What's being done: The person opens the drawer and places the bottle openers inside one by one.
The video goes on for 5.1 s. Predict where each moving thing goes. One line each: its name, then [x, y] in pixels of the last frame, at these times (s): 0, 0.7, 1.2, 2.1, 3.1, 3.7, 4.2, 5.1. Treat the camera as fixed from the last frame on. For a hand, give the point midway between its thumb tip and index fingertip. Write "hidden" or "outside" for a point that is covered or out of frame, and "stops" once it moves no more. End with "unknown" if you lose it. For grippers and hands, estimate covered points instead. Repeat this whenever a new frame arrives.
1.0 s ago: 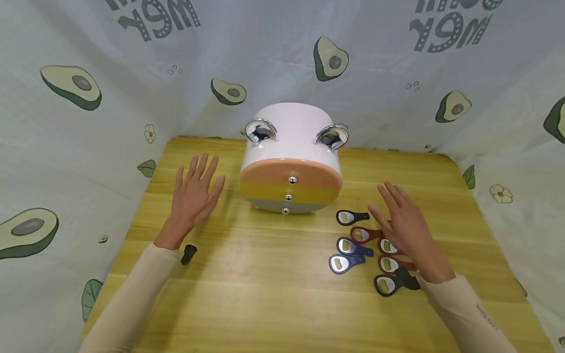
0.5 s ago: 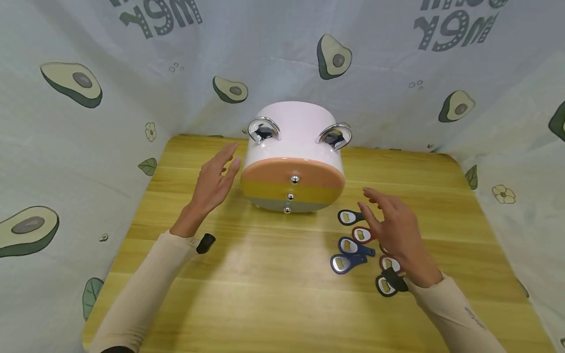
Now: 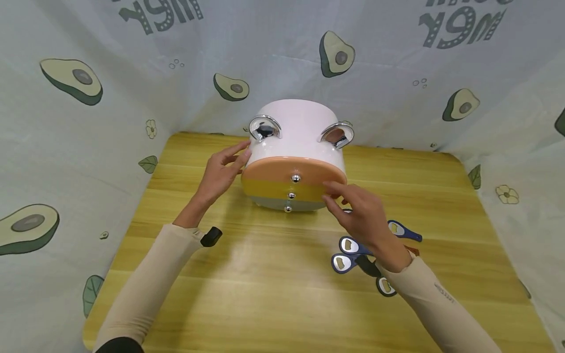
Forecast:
orange drawer with silver knob: [294, 173] [292, 171] [291, 175] [292, 192] stops
blue bottle opener: [346, 263] [346, 263] [346, 263] [346, 263] [346, 263] [346, 263] [346, 259] [359, 249]
right hand: [335, 193] [303, 184] [303, 189] [301, 229] [342, 249] [369, 258] [366, 266] [381, 258]

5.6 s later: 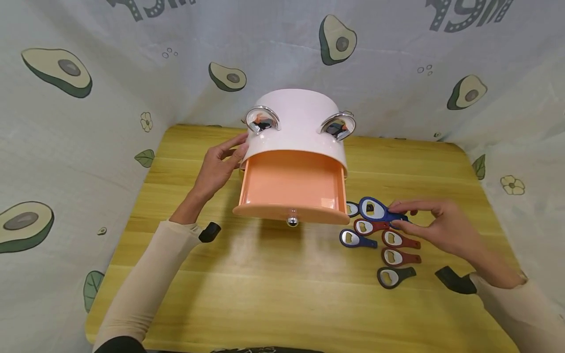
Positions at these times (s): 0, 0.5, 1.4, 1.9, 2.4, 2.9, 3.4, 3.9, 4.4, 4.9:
blue bottle opener: [379, 211] [349, 182] [272, 186] [271, 191] stops
right hand: [404, 221] [376, 191] [295, 189] [311, 185] [368, 192] [404, 228] [412, 264] [411, 276] [413, 282] [409, 285]

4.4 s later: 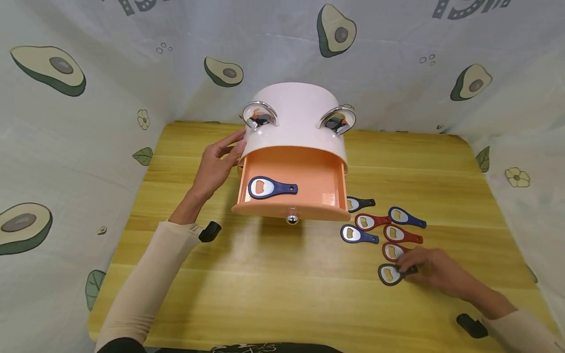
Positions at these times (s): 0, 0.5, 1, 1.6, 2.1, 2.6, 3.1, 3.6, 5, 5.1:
black bottle opener: [395, 274] [393, 275] [388, 272] [388, 243] [390, 212] [379, 187] [344, 175] [319, 172] [316, 182] [316, 182]
right hand: [415, 278] [411, 281] [407, 280] [408, 251] [414, 221] [403, 195] [367, 182] [341, 178] [345, 211] [340, 221]

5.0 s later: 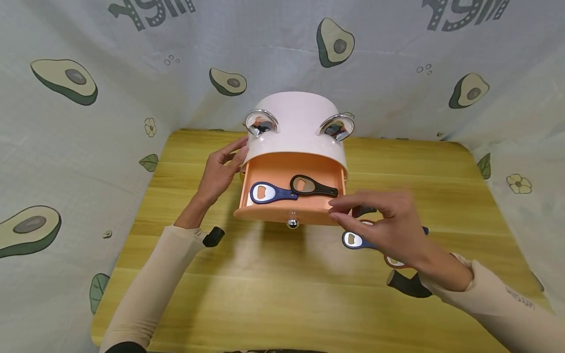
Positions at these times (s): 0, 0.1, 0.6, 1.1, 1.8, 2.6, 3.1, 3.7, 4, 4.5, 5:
orange drawer with silver knob: [292, 191] [292, 191] [292, 191] [292, 191] [293, 185] [292, 168] stops
right hand: [343, 214] [338, 223] [311, 238] [300, 231] [301, 211] [303, 177] [304, 181] [302, 197] [301, 195] [300, 195] [301, 201]

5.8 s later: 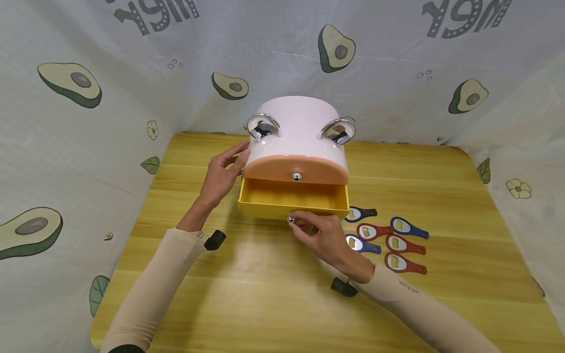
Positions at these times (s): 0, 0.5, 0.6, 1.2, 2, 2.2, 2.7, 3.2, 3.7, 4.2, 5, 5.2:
red bottle opener: [403, 264] [403, 264] [403, 264] [403, 264] [403, 264] [403, 264] [403, 264] [395, 257] [398, 259] [397, 257] [386, 219] [381, 212]
right hand: [300, 224] [300, 236] [301, 239] [300, 240] [355, 257] [379, 257] [412, 261] [415, 270] [415, 268] [414, 264] [407, 225] [402, 220]

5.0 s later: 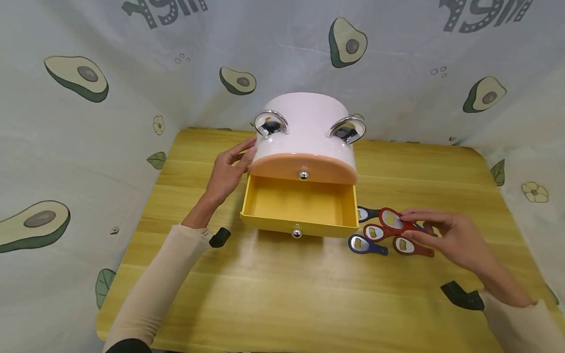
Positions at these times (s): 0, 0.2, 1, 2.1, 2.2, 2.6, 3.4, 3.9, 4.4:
red bottle opener: [398, 223] [393, 215] [338, 208] [278, 204] [276, 206] [278, 214] stops
right hand: [417, 228] [412, 222] [353, 215] [291, 210] [288, 210] [294, 212] [369, 212] [385, 230] [384, 252]

